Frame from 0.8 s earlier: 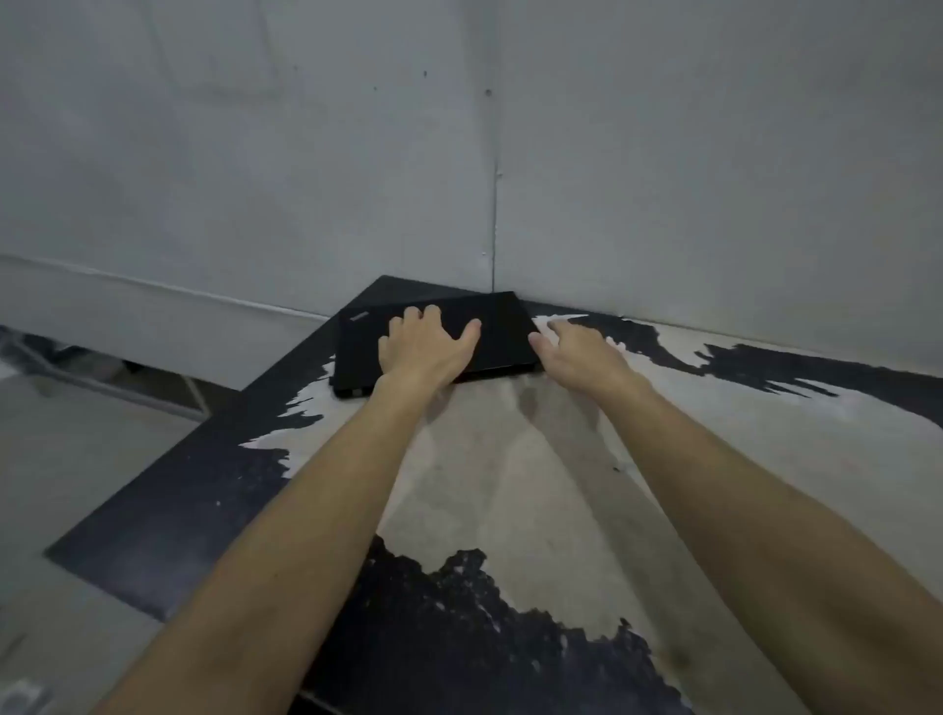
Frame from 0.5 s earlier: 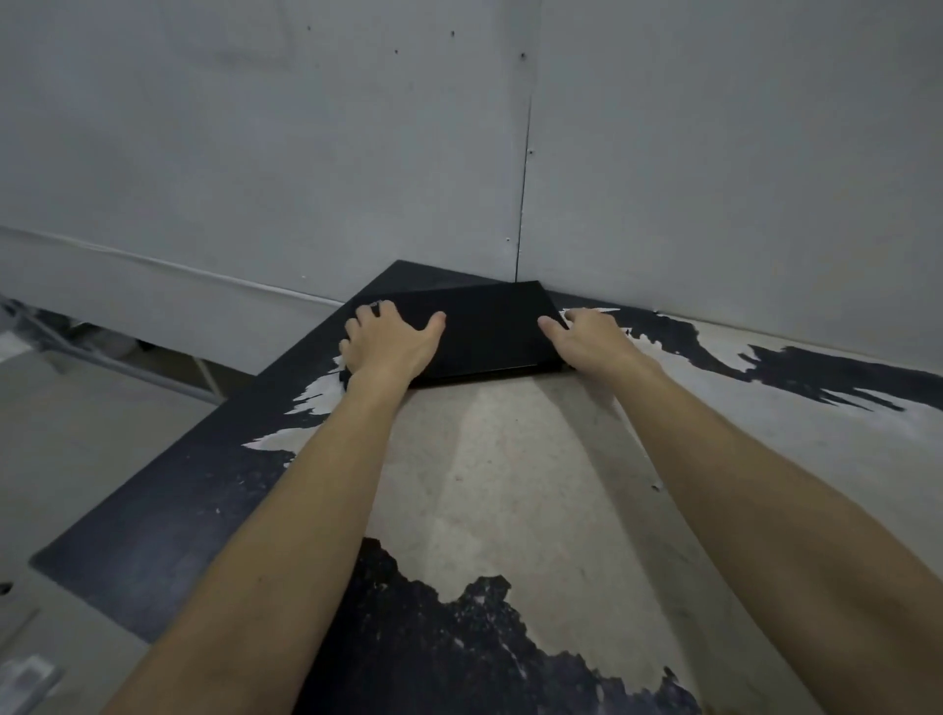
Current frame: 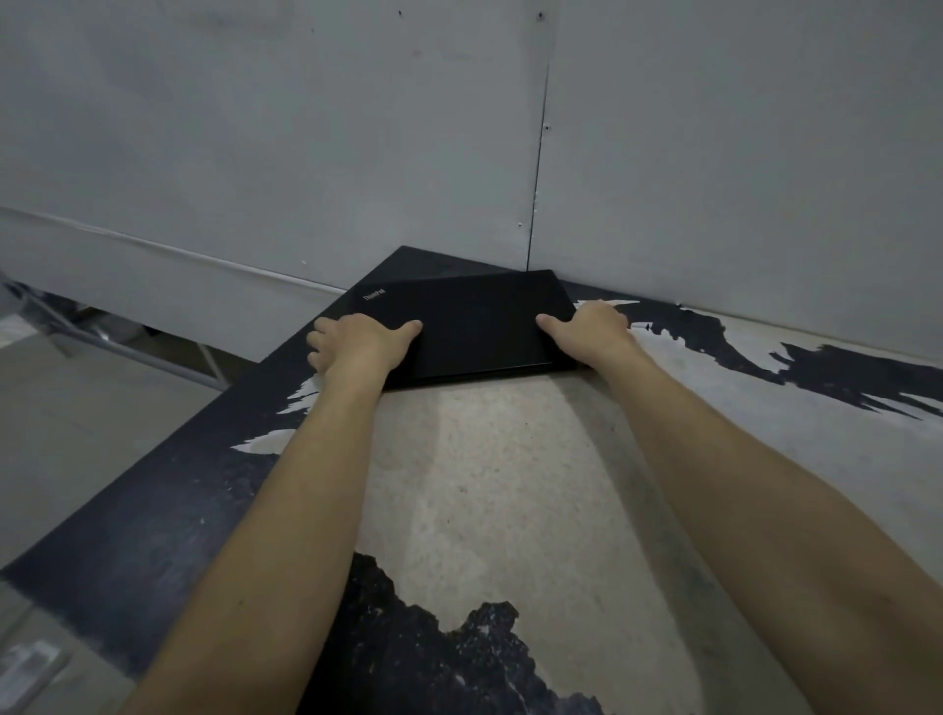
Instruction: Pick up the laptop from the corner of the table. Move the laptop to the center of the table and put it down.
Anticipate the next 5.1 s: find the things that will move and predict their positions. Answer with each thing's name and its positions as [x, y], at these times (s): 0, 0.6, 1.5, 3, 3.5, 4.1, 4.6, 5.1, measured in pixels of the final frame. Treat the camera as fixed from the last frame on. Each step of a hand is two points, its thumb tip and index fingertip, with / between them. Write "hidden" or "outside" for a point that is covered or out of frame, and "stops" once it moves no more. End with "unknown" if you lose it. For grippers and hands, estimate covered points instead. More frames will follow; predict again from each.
black ThinkPad laptop: [463, 327] [494, 316] [755, 393] [776, 378] [812, 476] [833, 436] [881, 409] [857, 386]
left hand: [418, 323]/[343, 332] [441, 306]/[363, 315] [662, 343]/[557, 319] [679, 324]/[653, 313] [727, 395]/[736, 378] [635, 300]/[739, 342] [755, 365]/[764, 370] [688, 363]/[696, 357]
right hand: [539, 313]/[570, 335] [582, 301]/[594, 316] [867, 408]/[858, 398] outside/[902, 418] outside/[861, 387] outside/[912, 396] outside outside

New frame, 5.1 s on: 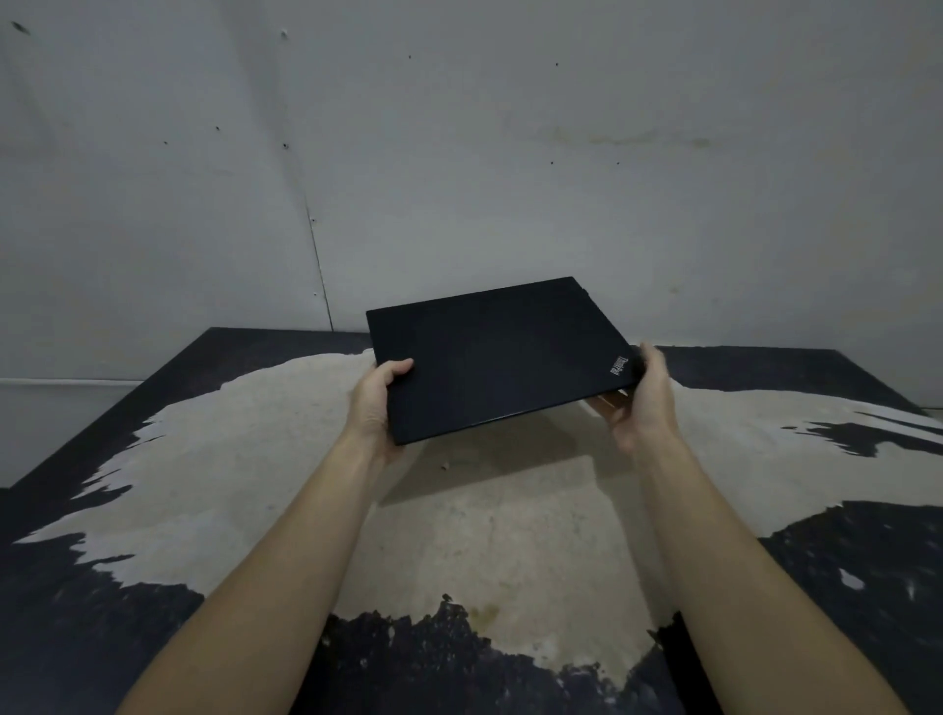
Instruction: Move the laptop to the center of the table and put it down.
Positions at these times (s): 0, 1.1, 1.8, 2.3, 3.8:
black ThinkPad laptop: [498, 355] [519, 417] [530, 433] stops
left hand: [416, 365]/[423, 361] [421, 399]/[416, 396] [434, 414]/[423, 414] [439, 418]/[428, 420] [443, 419]/[421, 424]
right hand: [635, 345]/[610, 353] [592, 419]/[601, 423] [600, 429]/[614, 435] [605, 434]/[622, 441] [589, 430]/[634, 442]

